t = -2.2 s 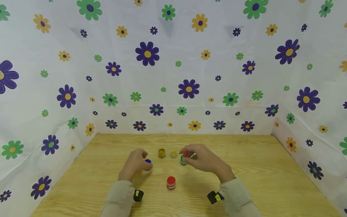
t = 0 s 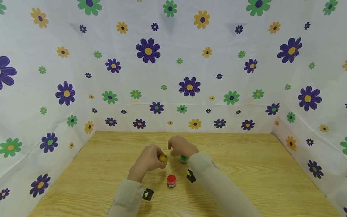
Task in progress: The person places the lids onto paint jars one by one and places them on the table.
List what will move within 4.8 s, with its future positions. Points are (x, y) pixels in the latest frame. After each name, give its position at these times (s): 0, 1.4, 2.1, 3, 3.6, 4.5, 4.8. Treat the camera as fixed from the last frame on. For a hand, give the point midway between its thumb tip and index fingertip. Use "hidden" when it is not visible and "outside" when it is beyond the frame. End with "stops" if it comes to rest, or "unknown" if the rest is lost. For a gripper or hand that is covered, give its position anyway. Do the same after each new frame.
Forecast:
yellow paint jar: (163, 159) (170, 162) (174, 163) stops
translucent yellow jar lid: hidden (181, 156) (181, 159) (178, 163) stops
left hand: (160, 159) (167, 162) (171, 163) (173, 164) stops
right hand: (166, 149) (172, 154) (175, 156) (172, 160) stops

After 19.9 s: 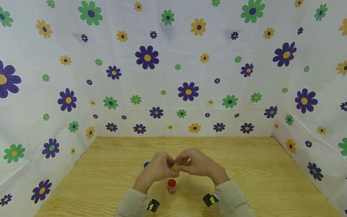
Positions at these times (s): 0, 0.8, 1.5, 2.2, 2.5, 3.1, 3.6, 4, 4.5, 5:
yellow paint jar: (174, 168) (176, 167) (169, 163) (167, 161) (167, 160) (166, 160) (166, 159) (166, 159) hidden hidden
translucent yellow jar lid: (177, 166) (178, 165) (170, 161) (168, 159) (167, 159) (167, 158) (166, 158) (166, 158) hidden hidden
left hand: (173, 168) (174, 169) (165, 162) (163, 161) (169, 155) (179, 157) (180, 160) (180, 159) (179, 160) (176, 164)
right hand: (171, 163) (172, 162) (178, 152) (180, 151) (181, 150) (182, 150) (182, 150) (185, 148) (187, 153) (186, 157)

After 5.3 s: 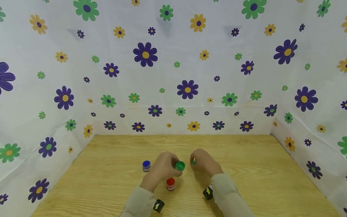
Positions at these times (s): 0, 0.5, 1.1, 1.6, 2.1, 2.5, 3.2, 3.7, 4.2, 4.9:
translucent green jar lid: (194, 162) (195, 159) (192, 158) (188, 160) (185, 162) (184, 163) (185, 166) stops
right hand: (186, 160) (185, 158) (183, 156) (179, 158) (178, 160) stops

